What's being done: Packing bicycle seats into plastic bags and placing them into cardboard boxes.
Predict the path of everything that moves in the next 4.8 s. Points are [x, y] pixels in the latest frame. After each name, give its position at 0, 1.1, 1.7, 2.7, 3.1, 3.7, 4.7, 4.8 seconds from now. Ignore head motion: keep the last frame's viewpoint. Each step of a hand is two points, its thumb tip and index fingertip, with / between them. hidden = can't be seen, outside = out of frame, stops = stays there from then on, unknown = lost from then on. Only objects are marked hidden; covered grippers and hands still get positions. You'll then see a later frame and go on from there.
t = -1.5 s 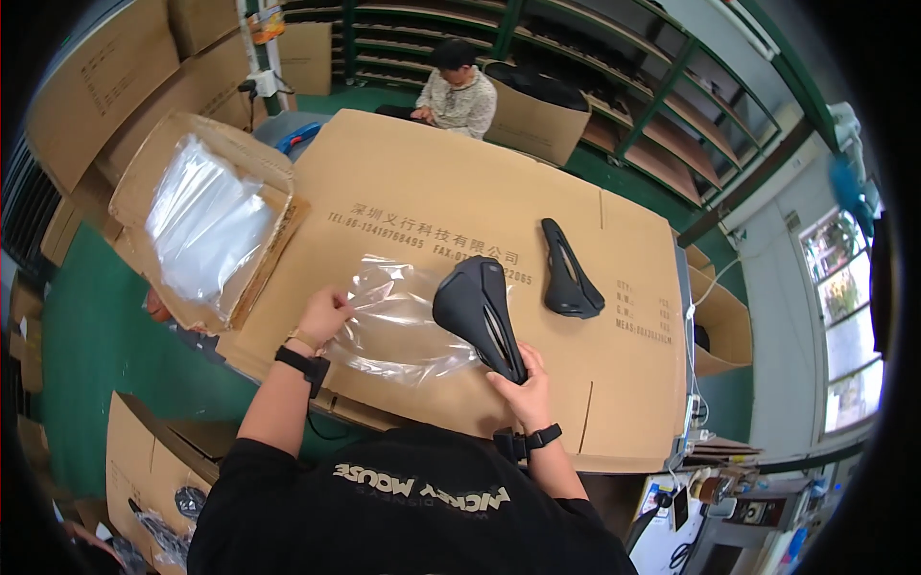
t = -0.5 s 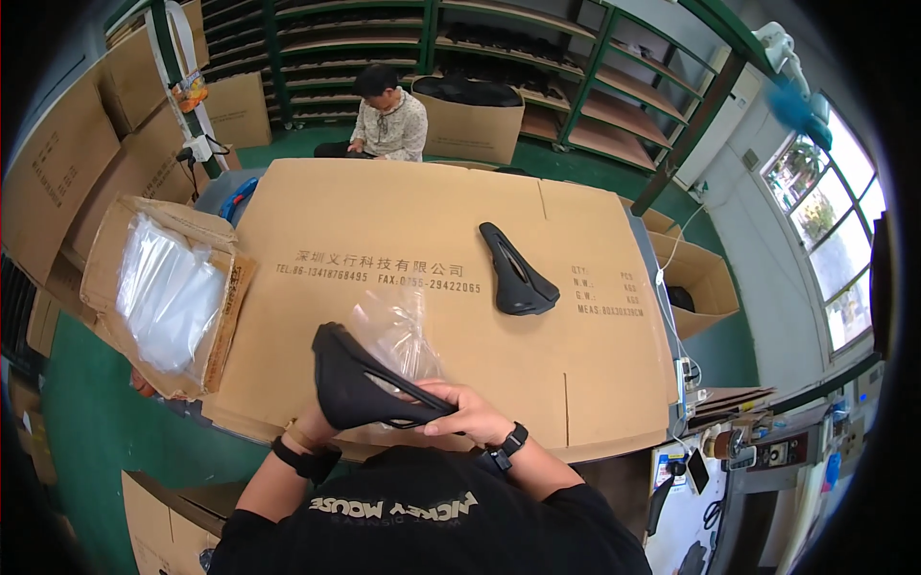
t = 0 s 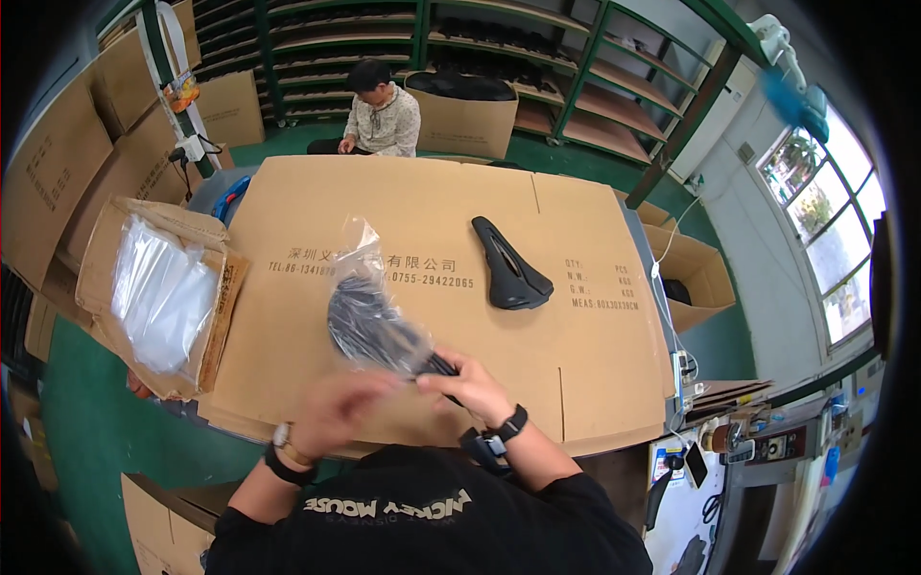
black bicycle seat: [377, 333] [246, 574] [224, 571] stops
clear plastic bag: [370, 309] [256, 571] [228, 572] stops
black bicycle seat: [511, 270] [511, 270] [399, 289] [391, 353] [388, 356] [330, 345] outside outside
clear plastic bag: hidden hidden hidden [186, 312] [184, 305] [254, 365] [189, 554] [197, 574]
left hand: [380, 398]/[390, 389] [272, 570]/[273, 571] [162, 469]/[145, 464] [198, 309]/[199, 315] [168, 282]/[174, 284] [252, 355]/[260, 356] [197, 551]/[207, 534] [207, 572]/[210, 561]
right hand: [419, 394]/[411, 371] [452, 241]/[453, 220] [430, 330]/[439, 301] [433, 423]/[394, 408] [425, 395]/[404, 390] [387, 418]/[371, 384] [242, 546]/[205, 538] [255, 572]/outside

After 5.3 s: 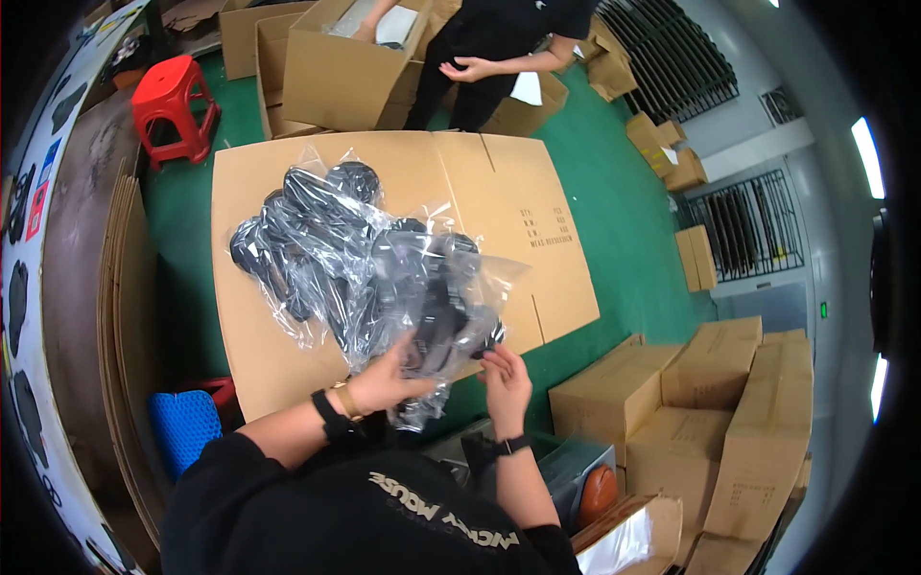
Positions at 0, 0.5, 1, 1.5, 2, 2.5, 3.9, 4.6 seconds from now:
black bicycle seat: [436, 316] [364, 308] [450, 284] [481, 295] [507, 359] [544, 260] [525, 206] [525, 206]
clear plastic bag: [443, 313] [374, 314] [465, 296] [498, 303] [513, 364] [546, 246] [524, 194] [524, 194]
bagged black bicycle seat: [426, 271] [434, 257] [470, 267] [512, 272] [524, 345] [551, 256] [532, 206] [532, 206]
bagged black bicycle seat: [453, 271] [453, 271] [453, 271] [453, 271] [453, 271] [447, 271] [453, 296] [467, 375]
bagged black bicycle seat: hidden hidden hidden hidden [354, 295] [354, 295] [427, 330] [455, 383]
left hand: [429, 385]/[422, 333] [374, 364]/[367, 344] [414, 343]/[425, 341] [441, 339]/[438, 330] [488, 381]/[489, 361] [413, 310]/[403, 289] [381, 325]/[420, 331] [454, 348]/[473, 343]
right hand: [484, 363]/[493, 348] [411, 314]/[429, 273] [430, 357]/[432, 318] [474, 369]/[480, 308] [519, 381]/[499, 328] [531, 264]/[527, 251] [444, 337]/[420, 352] [494, 374]/[456, 345]

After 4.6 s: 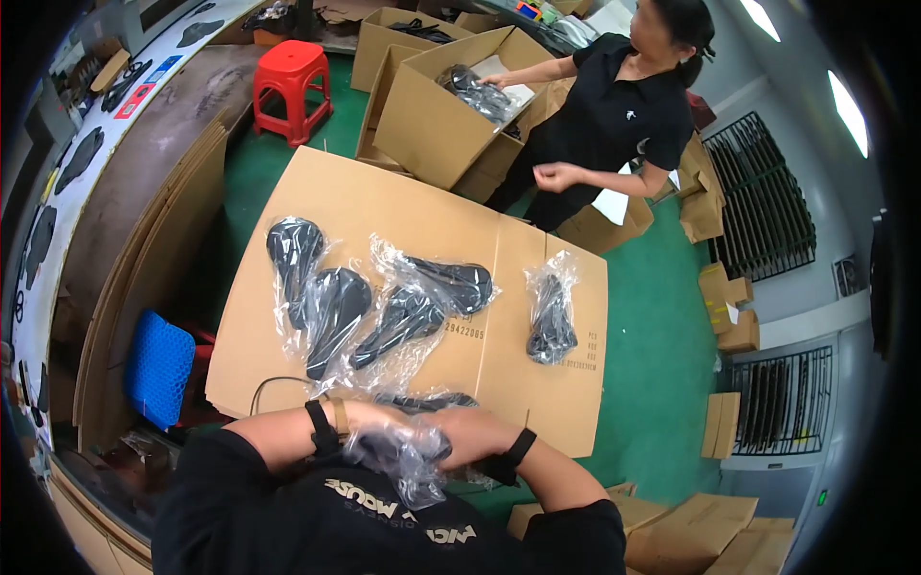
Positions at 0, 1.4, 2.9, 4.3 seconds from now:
bagged black bicycle seat: [407, 448] [504, 326] hidden hidden
bagged black bicycle seat: [396, 451] [499, 328] hidden hidden
bagged black bicycle seat: [399, 325] [384, 357] [526, 298] [526, 298]
bagged black bicycle seat: [452, 283] [401, 330] [533, 298] [533, 298]
bagged black bicycle seat: [294, 260] [294, 260] [297, 257] [397, 373]
bagged black bicycle seat: [334, 313] [334, 313] [334, 313] [410, 367]
left hand: [408, 418]/[434, 424] [334, 367]/[365, 380] [301, 302]/[269, 275] [332, 354]/[369, 361]
right hand: [439, 461]/[416, 417] [395, 371]/[354, 370] [466, 272]/[473, 255] [380, 400]/[348, 397]

